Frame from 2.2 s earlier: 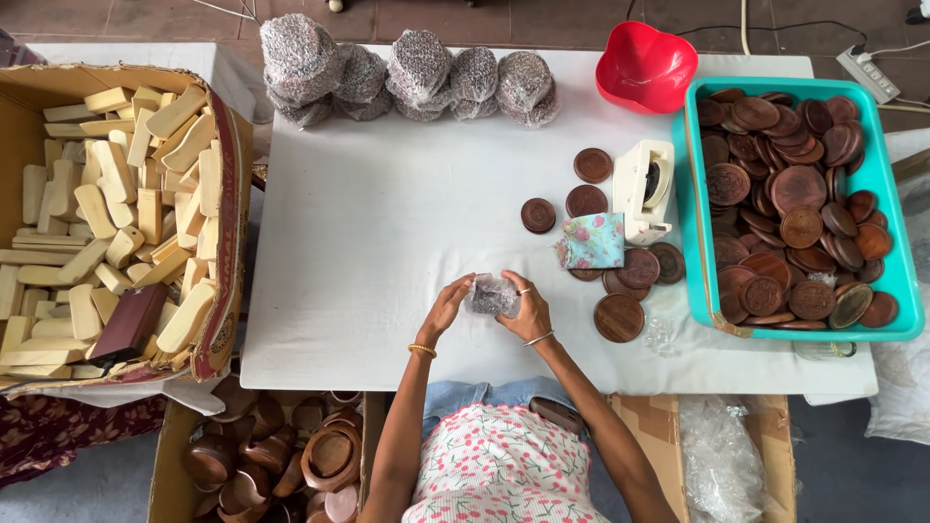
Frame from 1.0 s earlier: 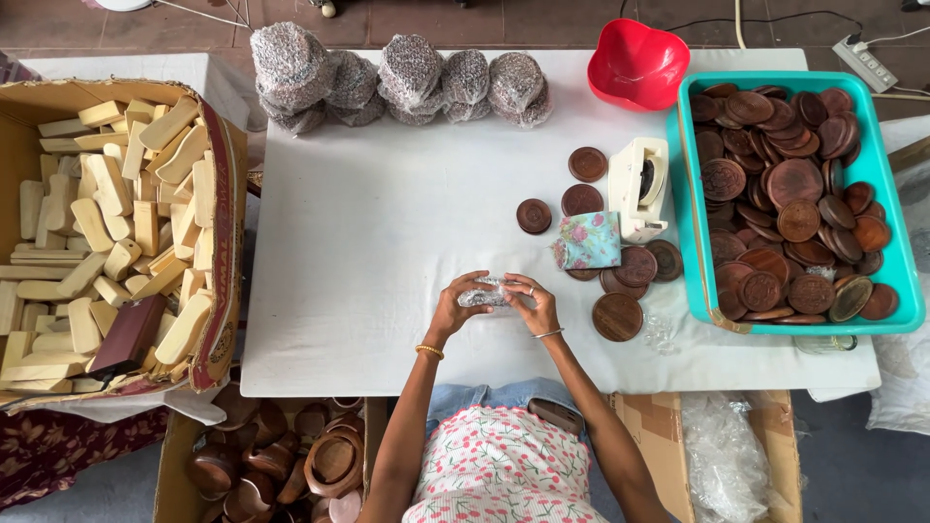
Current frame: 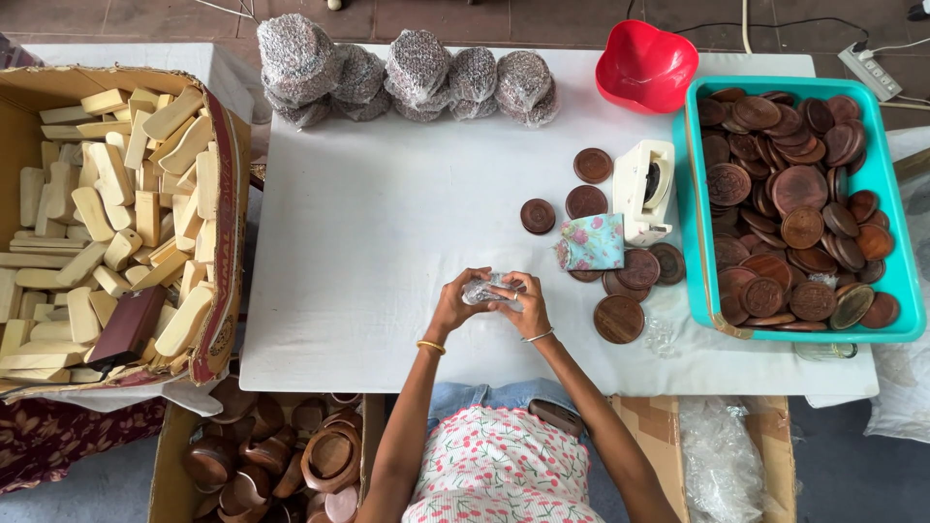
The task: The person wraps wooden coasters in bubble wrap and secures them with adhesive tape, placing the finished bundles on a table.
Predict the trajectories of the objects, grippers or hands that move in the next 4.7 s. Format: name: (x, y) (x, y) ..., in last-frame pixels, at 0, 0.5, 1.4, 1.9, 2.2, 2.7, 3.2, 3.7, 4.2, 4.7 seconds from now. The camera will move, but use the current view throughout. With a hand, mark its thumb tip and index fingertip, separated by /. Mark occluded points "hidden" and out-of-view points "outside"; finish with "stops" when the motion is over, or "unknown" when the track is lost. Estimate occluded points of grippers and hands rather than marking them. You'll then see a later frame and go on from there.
left hand: (493, 304)/(485, 281) (491, 296)/(491, 287) (500, 292)/(484, 270) (504, 275)/(492, 270) (506, 269)/(498, 262) stops
right hand: (489, 307)/(489, 287) (497, 290)/(506, 274) (498, 287)/(502, 280) (500, 276)/(512, 261) (507, 268)/(517, 256) (658, 212)/(679, 200) (654, 209)/(656, 213) (656, 232)/(655, 243) (623, 243)/(629, 244) (512, 274)/(524, 276)

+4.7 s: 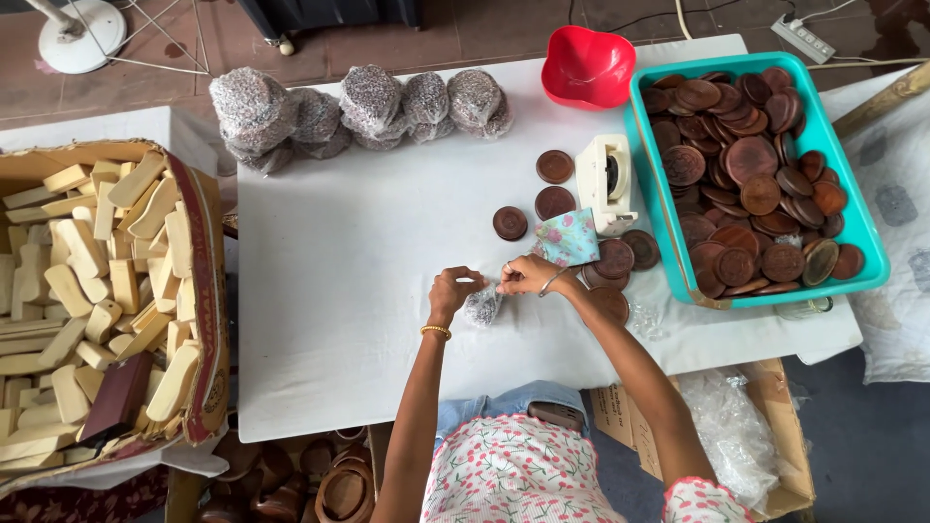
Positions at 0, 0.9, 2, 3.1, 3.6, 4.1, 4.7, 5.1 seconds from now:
bubble-wrapped coaster bundle: (482, 304) (483, 304) (485, 306) (453, 308) (444, 309) (395, 291) (512, 228) (503, 112)
left hand: (487, 283)/(478, 281) (485, 281)/(478, 282) (482, 286)/(478, 285) (443, 313)/(418, 302) (433, 308)/(430, 308) (383, 294)/(388, 294) (465, 346)/(450, 324) (469, 332)/(458, 313)
right hand: (496, 291)/(507, 291) (489, 290)/(509, 269) (497, 283)/(503, 280) (501, 293)/(495, 291) (500, 296)/(491, 296) (505, 300)/(497, 300) (511, 229)/(516, 233) (509, 101)/(532, 107)

